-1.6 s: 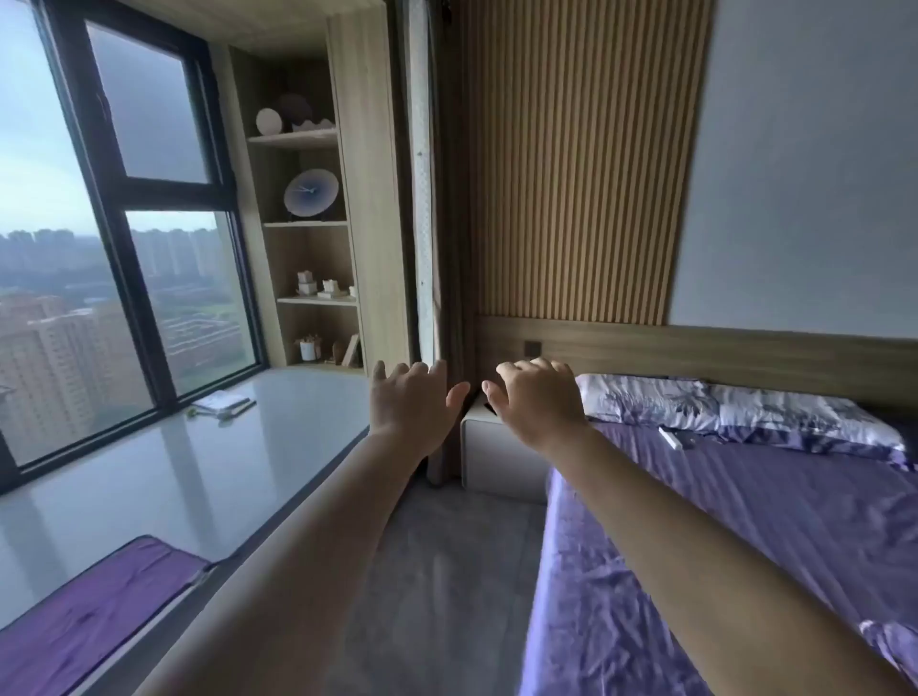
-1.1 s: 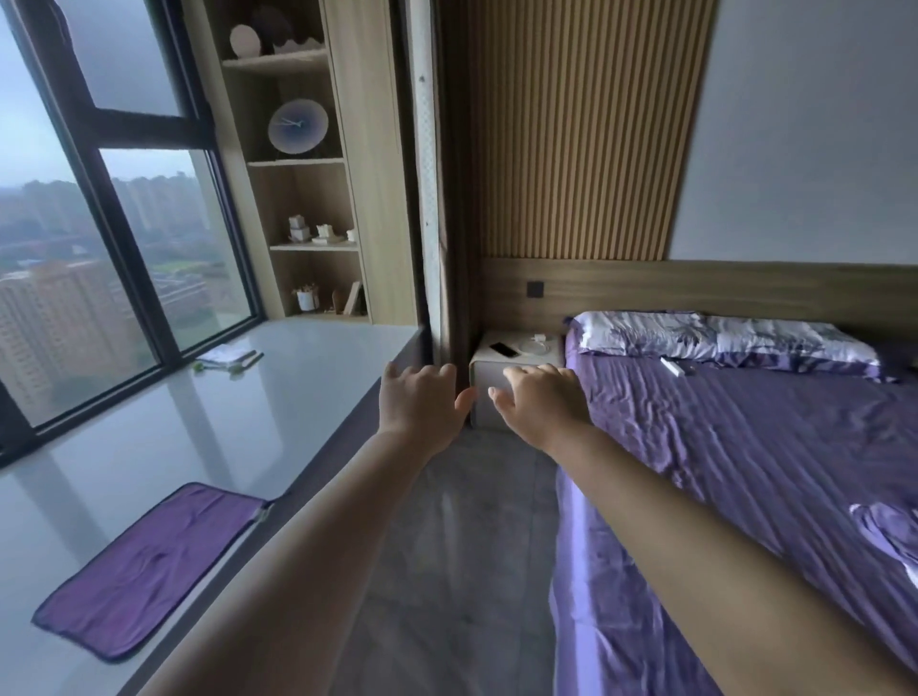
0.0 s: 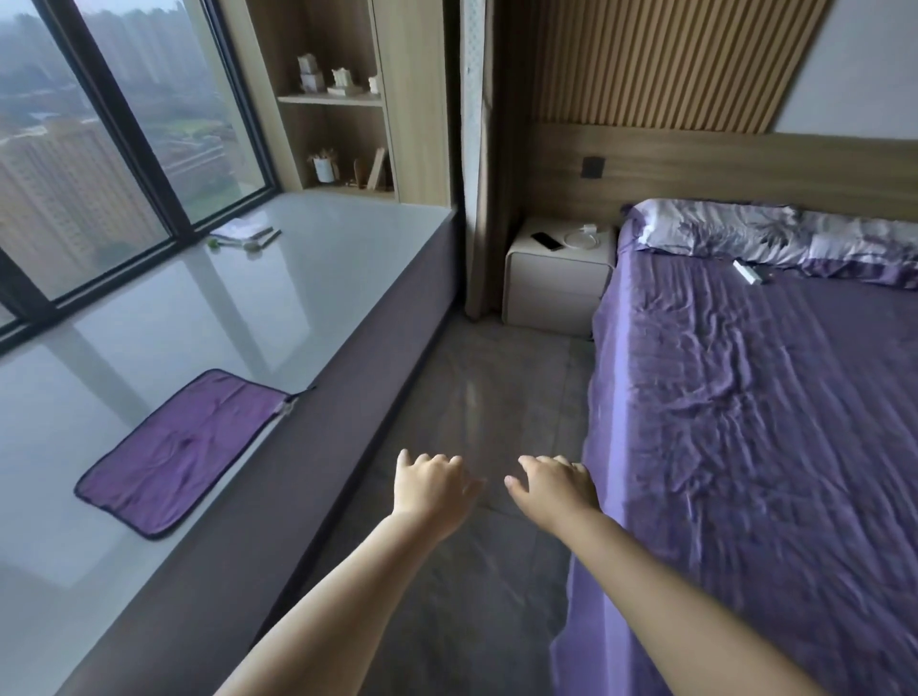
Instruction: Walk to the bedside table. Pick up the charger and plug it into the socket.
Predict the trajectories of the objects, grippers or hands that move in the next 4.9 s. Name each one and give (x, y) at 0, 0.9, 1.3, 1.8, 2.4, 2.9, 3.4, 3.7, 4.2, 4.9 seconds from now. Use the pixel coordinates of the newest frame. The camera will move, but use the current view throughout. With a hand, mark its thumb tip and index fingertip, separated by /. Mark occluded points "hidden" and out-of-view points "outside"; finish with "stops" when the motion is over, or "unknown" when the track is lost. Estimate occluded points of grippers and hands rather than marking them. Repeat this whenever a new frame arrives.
left hand: (479, 478)/(456, 478) (446, 403)/(426, 414) (463, 373)/(445, 386) (503, 328)/(486, 339) (496, 268)/(487, 278) (513, 244)/(503, 256) (536, 225)/(529, 236) (544, 214)/(536, 224) (555, 197)/(546, 207) (573, 194)/(565, 204)
right hand: (509, 473)/(525, 471) (472, 406)/(491, 414) (485, 378)/(503, 386) (519, 326)/(531, 333) (520, 270)/(524, 279) (531, 251)/(534, 259) (552, 227)/(559, 234) (560, 217)/(568, 225) (566, 201)/(573, 207) (583, 196)/(589, 203)

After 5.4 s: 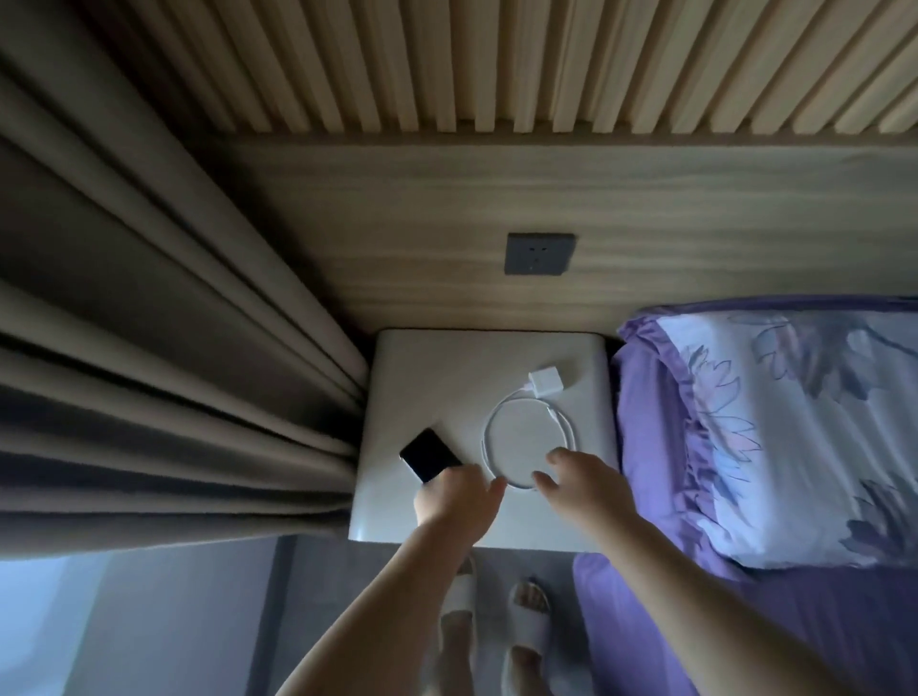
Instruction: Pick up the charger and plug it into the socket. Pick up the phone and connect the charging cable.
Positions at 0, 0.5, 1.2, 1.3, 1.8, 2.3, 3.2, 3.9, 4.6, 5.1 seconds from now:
white charger with cable: (545, 382) (545, 382) (544, 383) (544, 383) (536, 368) (534, 292) (536, 274) stops
left hand: (502, 473)/(478, 497) (500, 408)/(494, 400) (521, 392)/(520, 389) (522, 393)/(524, 396) (517, 377)/(529, 363) (529, 302)/(544, 310) (534, 355)/(547, 357) (529, 350)/(544, 350) (513, 411)/(522, 390) (497, 451)/(506, 450)
right hand: (536, 463)/(551, 462) (528, 407)/(544, 393) (542, 396)/(557, 374) (544, 393)/(558, 373) (534, 361)/(537, 373) (528, 309)/(526, 305) (541, 271)/(534, 284) (540, 266)/(534, 280) (516, 430)/(512, 424) (568, 367)/(555, 355)

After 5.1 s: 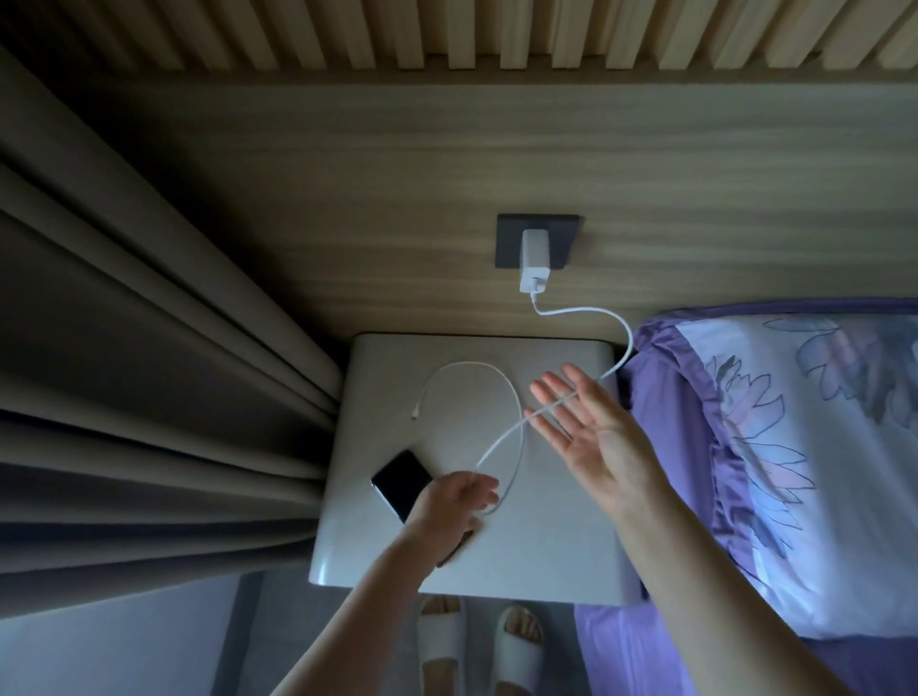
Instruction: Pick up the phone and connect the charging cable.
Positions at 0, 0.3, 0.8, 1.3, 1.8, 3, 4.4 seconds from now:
white charger with cable: (535, 261) (523, 267) (488, 288) (433, 305) (355, 346) (462, 332) hidden
black smartphone: (416, 497) (416, 497) (416, 497) (416, 497) (416, 497) (424, 510) (486, 512)
left hand: (484, 486)/(496, 484) (424, 382)/(442, 377) (458, 491)/(470, 494) (376, 436)/(396, 431) (357, 462)/(368, 461) (421, 526)/(417, 527) (479, 531)/(496, 534)
right hand: (574, 381)/(556, 367) (496, 504)/(477, 484) (506, 409)/(494, 402) (424, 553)/(415, 543) (502, 517)/(500, 503) (469, 521)/(468, 515) (532, 624)/(519, 663)

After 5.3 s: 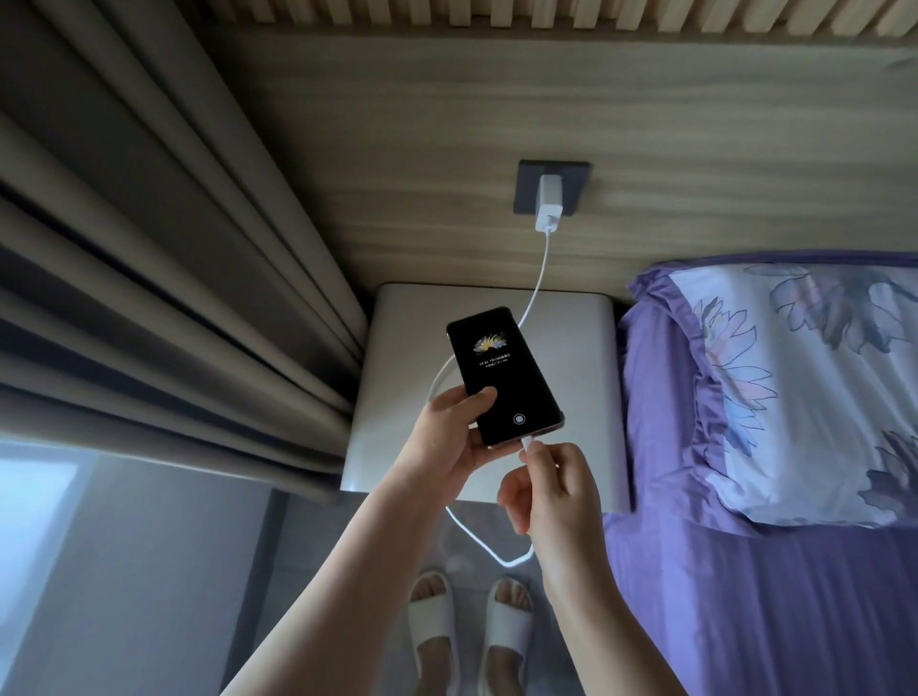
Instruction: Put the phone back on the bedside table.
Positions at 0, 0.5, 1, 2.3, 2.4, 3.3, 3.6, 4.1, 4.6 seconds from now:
black smartphone: (503, 376) (517, 357) (575, 62) hidden hidden (519, 294) (500, 365) (465, 405) (466, 403)
left hand: (495, 394)/(511, 390) (485, 374)/(520, 364) (463, 88)/(606, 87) unknown
right hand: (529, 439)/(523, 467) (579, 397)/(554, 371) (714, 169)/(650, 94) unknown

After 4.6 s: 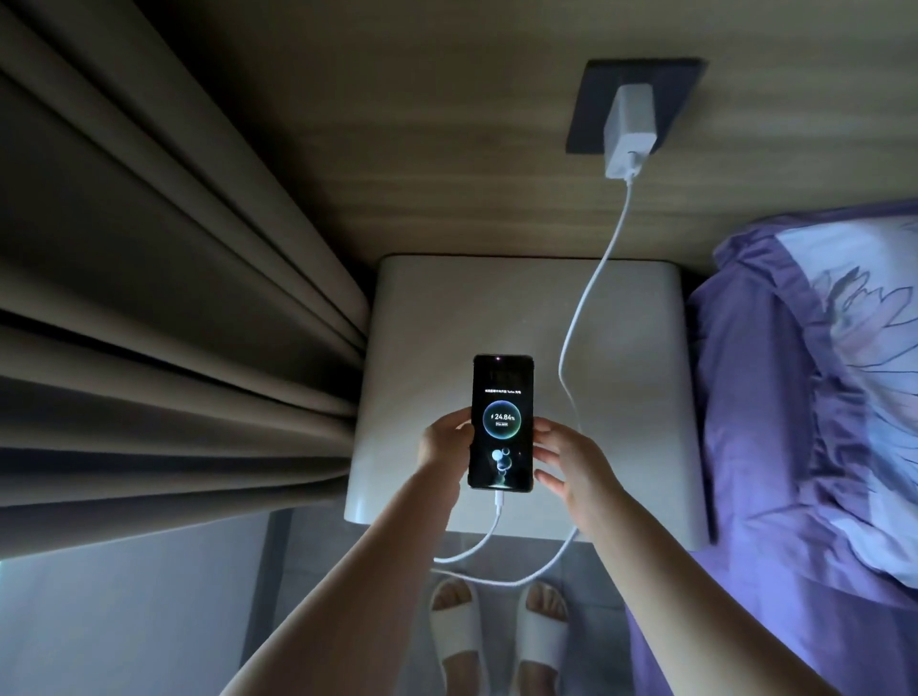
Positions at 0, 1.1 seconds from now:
left hand: (476, 436)/(490, 412) (475, 433)/(500, 428)

